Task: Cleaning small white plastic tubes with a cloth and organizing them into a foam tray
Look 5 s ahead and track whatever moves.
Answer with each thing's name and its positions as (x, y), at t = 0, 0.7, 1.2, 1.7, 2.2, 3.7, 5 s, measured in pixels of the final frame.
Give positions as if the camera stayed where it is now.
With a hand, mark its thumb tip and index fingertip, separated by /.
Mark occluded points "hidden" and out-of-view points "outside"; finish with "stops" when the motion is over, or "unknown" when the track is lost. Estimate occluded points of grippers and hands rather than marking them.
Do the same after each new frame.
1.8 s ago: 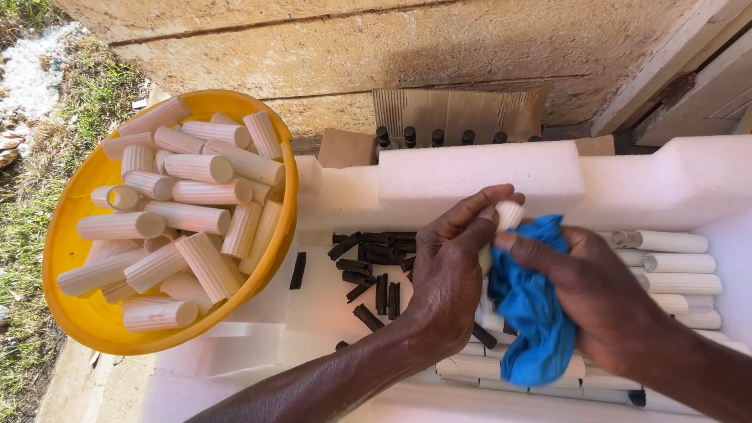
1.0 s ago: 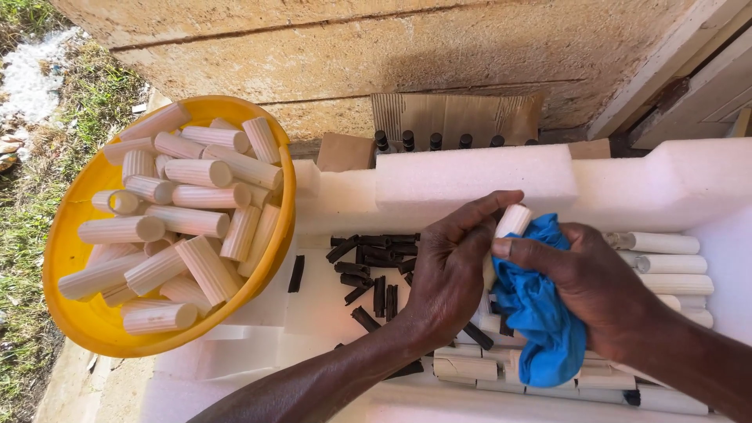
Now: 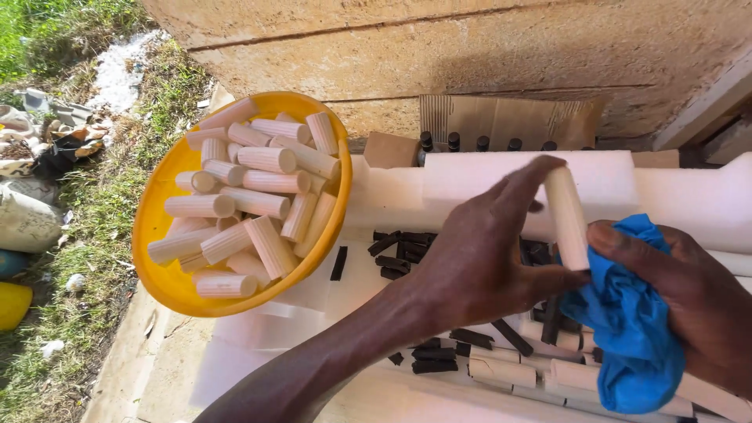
blue cloth: (626, 315) (594, 343) (605, 328) (603, 326) (687, 251) (690, 243) (637, 307)
white ribbed plastic tube: (566, 219) (273, 249) (275, 244) (332, 188) (329, 211) stops
left hand: (584, 288)/(563, 160) (232, 251)/(186, 221) (283, 251)/(290, 216) (350, 195)/(335, 192) (549, 309)/(525, 302) (531, 312)/(524, 338) (591, 268)/(597, 237)
right hand: (593, 228)/(583, 265) (540, 281)/(534, 298) (559, 264)/(557, 287) (553, 267)/(551, 282) (650, 190)/(653, 199) (650, 188)/(653, 199) (589, 276)/(584, 231)

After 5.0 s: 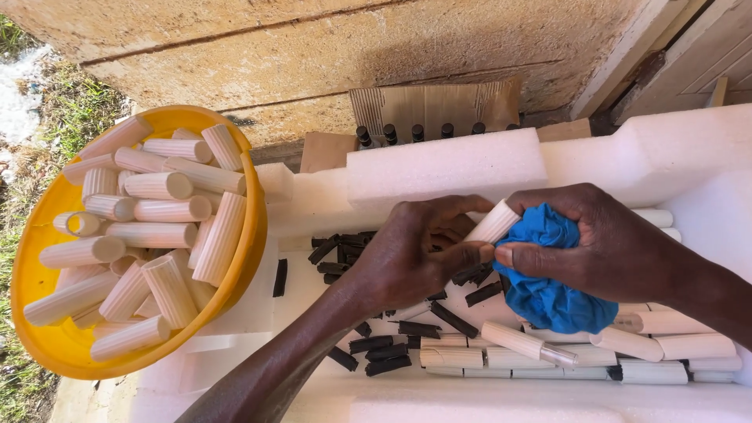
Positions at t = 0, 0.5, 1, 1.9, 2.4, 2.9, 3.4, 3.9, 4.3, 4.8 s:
blue cloth: (550, 276) (540, 241) (513, 253) (541, 271) (516, 272) (552, 277) (510, 263) (555, 235) (527, 281) (518, 289)
white ribbed plastic tube: (492, 226) (482, 225) (471, 219) (482, 222) (485, 235) (504, 245) (471, 224) (490, 245) (108, 234) (58, 275)
left hand: (498, 251)/(502, 219) (502, 265)/(499, 187) (494, 272)/(488, 203) (505, 265)/(483, 196) (506, 304)/(496, 229) (520, 290)/(503, 209) (479, 270)/(471, 193) (512, 291)/(486, 204) (141, 281)/(106, 165) (116, 294)/(47, 254)
right hand: (505, 255)/(499, 211) (504, 209)/(508, 200) (492, 258)/(472, 232) (510, 230)/(503, 227) (493, 284)/(483, 260) (497, 227)/(496, 219) (479, 274)/(472, 254) (531, 200)/(530, 191) (491, 265)/(487, 251) (487, 275)/(482, 262)

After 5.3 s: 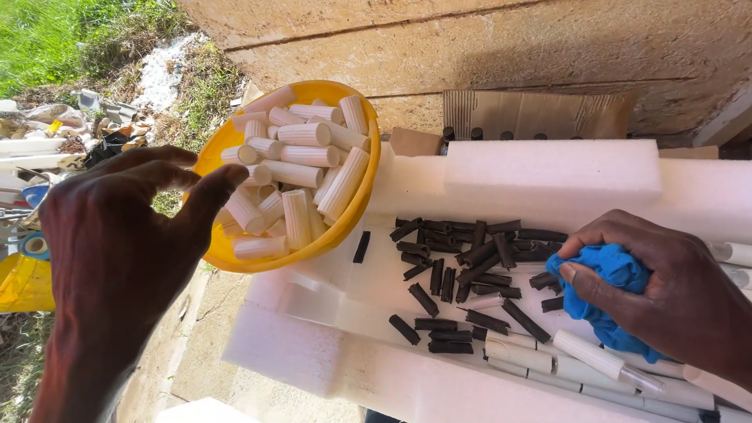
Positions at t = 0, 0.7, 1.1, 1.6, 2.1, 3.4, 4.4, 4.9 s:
blue cloth: (605, 294) (606, 293) (660, 239) (670, 224) (656, 271) (608, 273) (659, 325) (632, 309)
white ribbed plastic tube: (589, 354) (589, 354) (589, 354) (582, 331) (551, 237) (581, 224) (614, 226) (585, 225)
clear tube: (642, 378) (642, 378) (642, 378) (612, 302) (587, 239) hidden hidden (547, 256)
left hand: (237, 170)/(206, 179) (241, 234)/(236, 189) (535, 312)/(530, 301) (595, 352)/(582, 337) (554, 248)/(579, 225) (578, 297)/(597, 228) (627, 280)/(636, 192) (584, 268)/(586, 197)
right hand: (571, 271)/(566, 258) (569, 267)/(566, 255) (627, 206)/(633, 196) (638, 193)/(640, 185) (599, 245)/(595, 240) (562, 283)/(561, 259) (629, 216)/(582, 247) (570, 249)/(601, 286)

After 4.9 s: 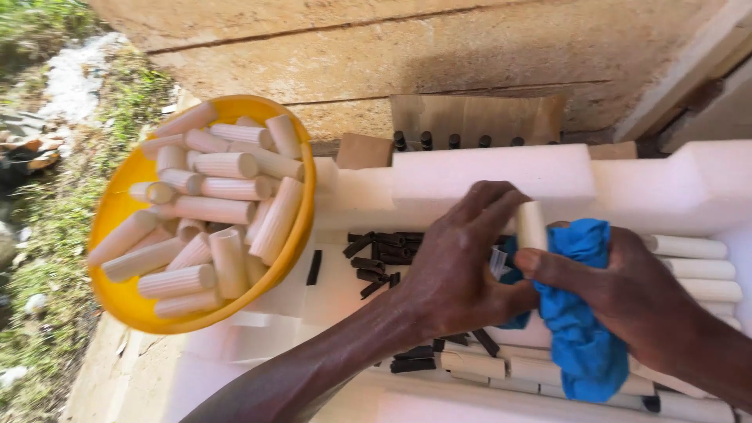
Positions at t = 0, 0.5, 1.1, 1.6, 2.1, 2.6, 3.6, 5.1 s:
blue cloth: (578, 311) (576, 307) (570, 315) (647, 234) (645, 225) (639, 230) (557, 268) (609, 327)
white ribbed plastic tube: (531, 233) (439, 230) (199, 235) stops
white ribbed plastic tube: hidden hidden hidden (556, 376) (559, 366) (541, 292) (513, 223) (560, 233)
clear tube: (498, 261) (496, 283) stops
left hand: (534, 279)/(531, 209) (477, 292)/(418, 165) (157, 221)/(129, 226) (511, 328)/(500, 322) (524, 356)/(525, 352) (546, 319)/(519, 304) (532, 280)/(523, 197) (586, 292)/(567, 184)
right hand: (519, 256)/(550, 291) (540, 222)/(515, 280) (520, 249)/(536, 304) (609, 166)/(627, 238) (596, 174)/(596, 206) (592, 184)/(597, 197) (536, 273)/(512, 241) (570, 225)/(536, 262)

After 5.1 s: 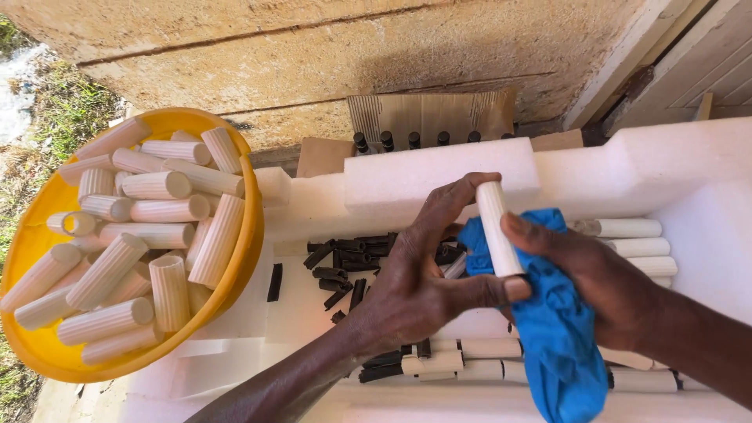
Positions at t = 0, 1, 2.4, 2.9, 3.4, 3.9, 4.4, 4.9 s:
blue cloth: (552, 317) (522, 321) (524, 337) (511, 337) (535, 289) (567, 245) hidden hidden
white ribbed plastic tube: (499, 230) (279, 274) (397, 266) (43, 213) (104, 244) stops
clear tube: (456, 267) (456, 267) (456, 267) (456, 267) (456, 267) (462, 267) (466, 268) (482, 273)
left hand: (522, 289)/(500, 182) (318, 290)/(217, 223) (374, 258)/(383, 258) outside (71, 225)/(78, 218) (465, 296)/(446, 289) (467, 289)/(430, 288) (475, 286)/(454, 289)
right hand: (511, 220)/(483, 259) (466, 275)/(461, 323) (475, 310)/(440, 245) (460, 322)/(452, 306) (490, 264)/(480, 256) (516, 224)/(528, 230) outside unknown

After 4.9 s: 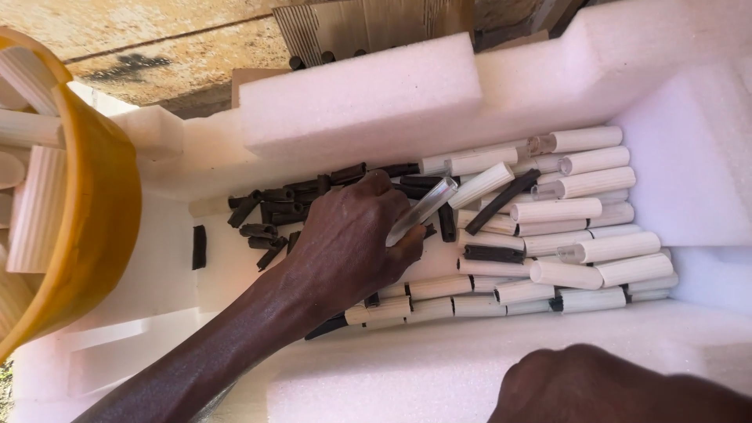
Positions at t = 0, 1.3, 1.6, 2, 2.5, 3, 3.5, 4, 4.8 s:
blue cloth: hidden (482, 165) (467, 191) (464, 215) (447, 201) (483, 232) (454, 195) (474, 235) (425, 191)
white ribbed plastic tube: (482, 186) (436, 184) (444, 198) (443, 186) (400, 172) (439, 175) (412, 180) (428, 187) hidden
clear tube: (421, 211) (395, 150) (354, 132) (344, 145) hidden hidden hidden hidden hidden
left hand: (412, 228)/(391, 234) (440, 202)/(418, 228) (438, 208)/(399, 191) (461, 232)/(409, 133) (425, 239)/(407, 147) (442, 240)/(396, 119) (417, 246)/(395, 155) (428, 246)/(408, 147) (429, 243)/(403, 176)

